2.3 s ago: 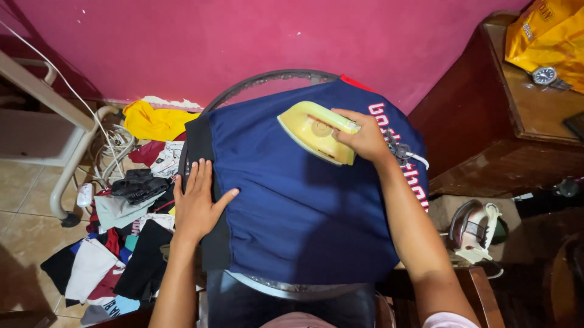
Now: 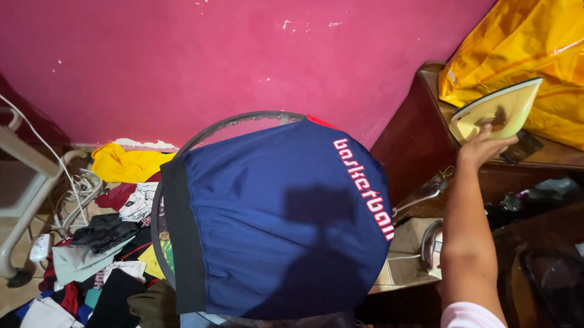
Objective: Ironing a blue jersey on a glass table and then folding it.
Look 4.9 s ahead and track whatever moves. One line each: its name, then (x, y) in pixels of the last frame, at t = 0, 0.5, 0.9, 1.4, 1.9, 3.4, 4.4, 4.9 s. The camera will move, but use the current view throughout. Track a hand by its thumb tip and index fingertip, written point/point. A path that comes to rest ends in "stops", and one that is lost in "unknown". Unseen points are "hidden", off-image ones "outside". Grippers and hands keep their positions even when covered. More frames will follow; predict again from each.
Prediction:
pale yellow clothes iron: (495, 111) (508, 110) (507, 108) (491, 129) stops
blue jersey with red sleeves: (278, 219) (278, 219) (278, 219) (285, 212) (268, 201) (257, 166) (266, 218) (275, 212)
right hand: (493, 123)/(522, 138) (506, 124)/(526, 133) (497, 124)/(539, 129) (366, 172)/(370, 165) (391, 234)/(422, 225) (351, 210)/(351, 193) (376, 240)/(372, 241) (380, 222)/(389, 204)

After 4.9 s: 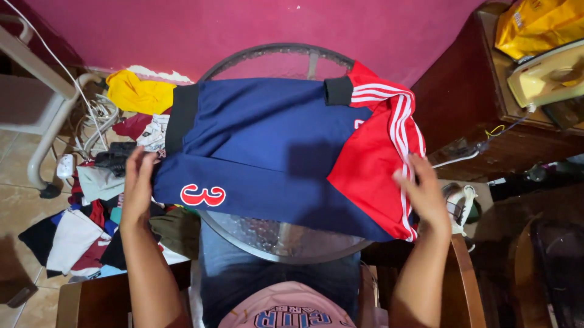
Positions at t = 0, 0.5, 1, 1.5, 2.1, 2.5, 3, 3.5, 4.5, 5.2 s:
blue jersey with red sleeves: (287, 155) (296, 155) (289, 155) (288, 153) (294, 153) (291, 154) (291, 154) (300, 148) (301, 152) (294, 151)
left hand: (150, 154)/(142, 146) (172, 183)/(158, 161) (211, 158)/(209, 149) (259, 175)/(256, 153) (237, 150)/(235, 137) (181, 167)/(165, 146) (230, 180)/(223, 161) (236, 86)/(225, 69) (207, 84)/(193, 81) (204, 85)/(191, 80)
right hand: (396, 174)/(407, 157) (404, 177)/(406, 169) (409, 142)/(428, 115) (391, 93)/(394, 79) (346, 192)/(354, 146) (378, 211)/(380, 192) (370, 206)/(365, 199) (404, 103)/(409, 110) (469, 80)/(467, 63) (366, 67)/(375, 88)

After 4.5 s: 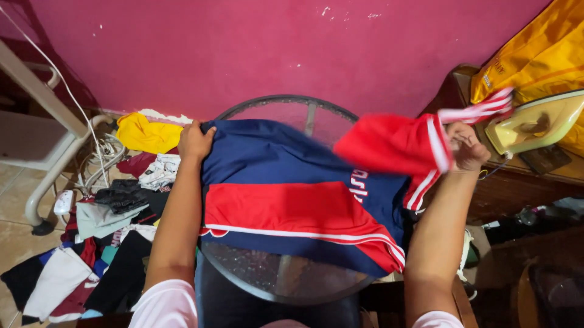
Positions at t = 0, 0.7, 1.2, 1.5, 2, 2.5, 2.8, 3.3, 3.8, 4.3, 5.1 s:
blue jersey with red sleeves: (299, 191) (290, 191) (299, 188) (298, 185) (289, 195) (284, 202) (283, 203) (283, 206) (295, 208) (294, 205) (289, 201)
left hand: (215, 127)/(202, 124) (212, 128)/(200, 124) (199, 125)/(187, 124) (200, 121)/(192, 119) (175, 147)/(175, 138) (158, 194)/(168, 186) (192, 204)/(198, 180) (309, 186)/(291, 153) (227, 166)/(205, 173) (203, 162)/(187, 169) (186, 167)/(155, 165)
right hand: (447, 129)/(445, 115) (358, 116)/(367, 133) (506, 43)/(522, 30) (577, 27)/(575, 32) outside/(580, 205) (456, 261)/(455, 273) (450, 187)/(455, 189) (347, 185)/(342, 160) (387, 200)/(380, 178) (390, 187)/(391, 169) (356, 209)/(355, 184)

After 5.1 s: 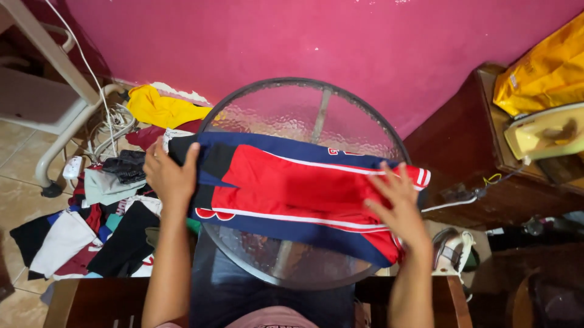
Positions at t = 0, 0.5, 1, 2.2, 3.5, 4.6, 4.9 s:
blue jersey with red sleeves: (297, 191) (290, 193) (304, 193) (332, 199) (326, 179) (326, 176) (328, 184)
left hand: (196, 146)/(165, 142) (186, 153)/(177, 157) (206, 137)/(195, 117) (300, 176)/(280, 150) (352, 180)/(349, 152) (369, 166)/(374, 169) (384, 220)/(374, 196)
right hand: (363, 206)/(365, 180) (334, 235)/(332, 211) (232, 219)/(233, 173) (325, 203)/(331, 178) (333, 239)/(338, 208) (372, 209)/(371, 196) (388, 204)/(386, 189)

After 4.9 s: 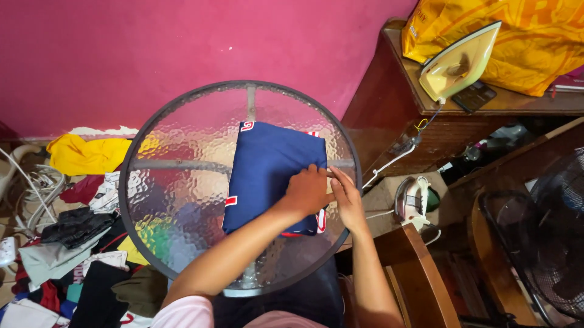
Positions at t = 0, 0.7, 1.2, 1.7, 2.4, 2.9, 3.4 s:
blue jersey with red sleeves: (274, 179) (273, 181) (235, 80) (240, 173) stops
left hand: (335, 195)/(321, 175) (260, 180)/(245, 169) (219, 154)/(214, 116) (213, 211)/(191, 187) (200, 219)/(171, 198) (202, 218)/(173, 196) (192, 198)/(164, 178)
right hand: (333, 180)/(328, 166) (308, 191)/(308, 181) (528, 23)/(557, 8) (504, 112)/(509, 95) (484, 112)/(492, 94) (496, 106)/(503, 89) (461, 84)/(459, 84)

